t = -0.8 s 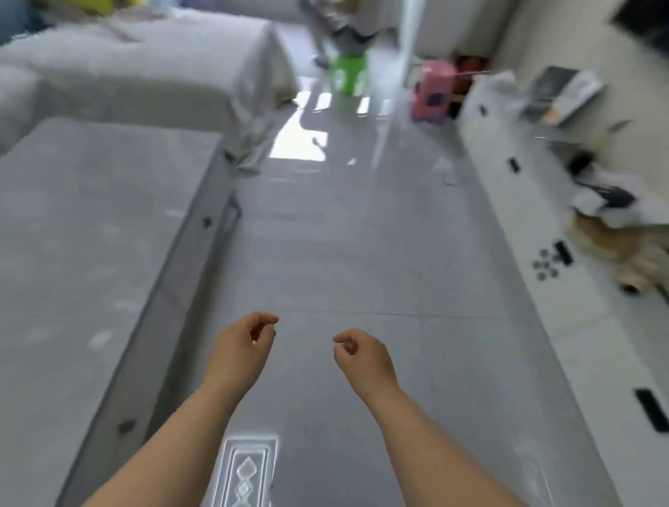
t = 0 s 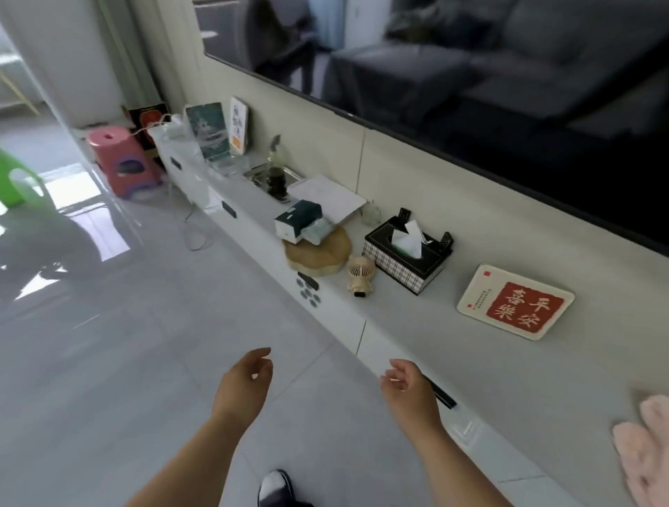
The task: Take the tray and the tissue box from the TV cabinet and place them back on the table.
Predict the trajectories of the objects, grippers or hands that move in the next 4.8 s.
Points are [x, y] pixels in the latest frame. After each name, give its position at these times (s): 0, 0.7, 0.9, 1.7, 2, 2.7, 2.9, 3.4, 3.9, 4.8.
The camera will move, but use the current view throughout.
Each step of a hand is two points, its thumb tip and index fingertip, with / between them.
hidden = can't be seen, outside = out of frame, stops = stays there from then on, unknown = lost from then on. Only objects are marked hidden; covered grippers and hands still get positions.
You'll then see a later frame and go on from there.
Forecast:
dark green tissue pack: [299, 220] [299, 220] [299, 220] [299, 218] [298, 219] [298, 216] [298, 216] [298, 216] [294, 227] [284, 233]
clear plastic cotton swab box: [319, 230] [319, 230] [319, 230] [319, 230] [317, 232] [377, 263] [383, 280] stops
left hand: [265, 360]/[269, 347] [287, 224]/[278, 225] [286, 214]/[277, 211] [299, 220]/[294, 219] [299, 222]/[293, 222] [323, 234]/[329, 226] [322, 245]/[323, 229] [317, 230]/[322, 227] [296, 213]/[287, 215] [287, 217]/[289, 231]
right hand: [378, 379]/[382, 362] [334, 254]/[342, 259] [331, 242]/[344, 249] [313, 224]/[333, 234] [312, 226]/[324, 236] [369, 262]/[387, 263] [375, 278]/[393, 281] [382, 285]/[398, 288] [341, 251]/[343, 256] [325, 252]/[335, 259]

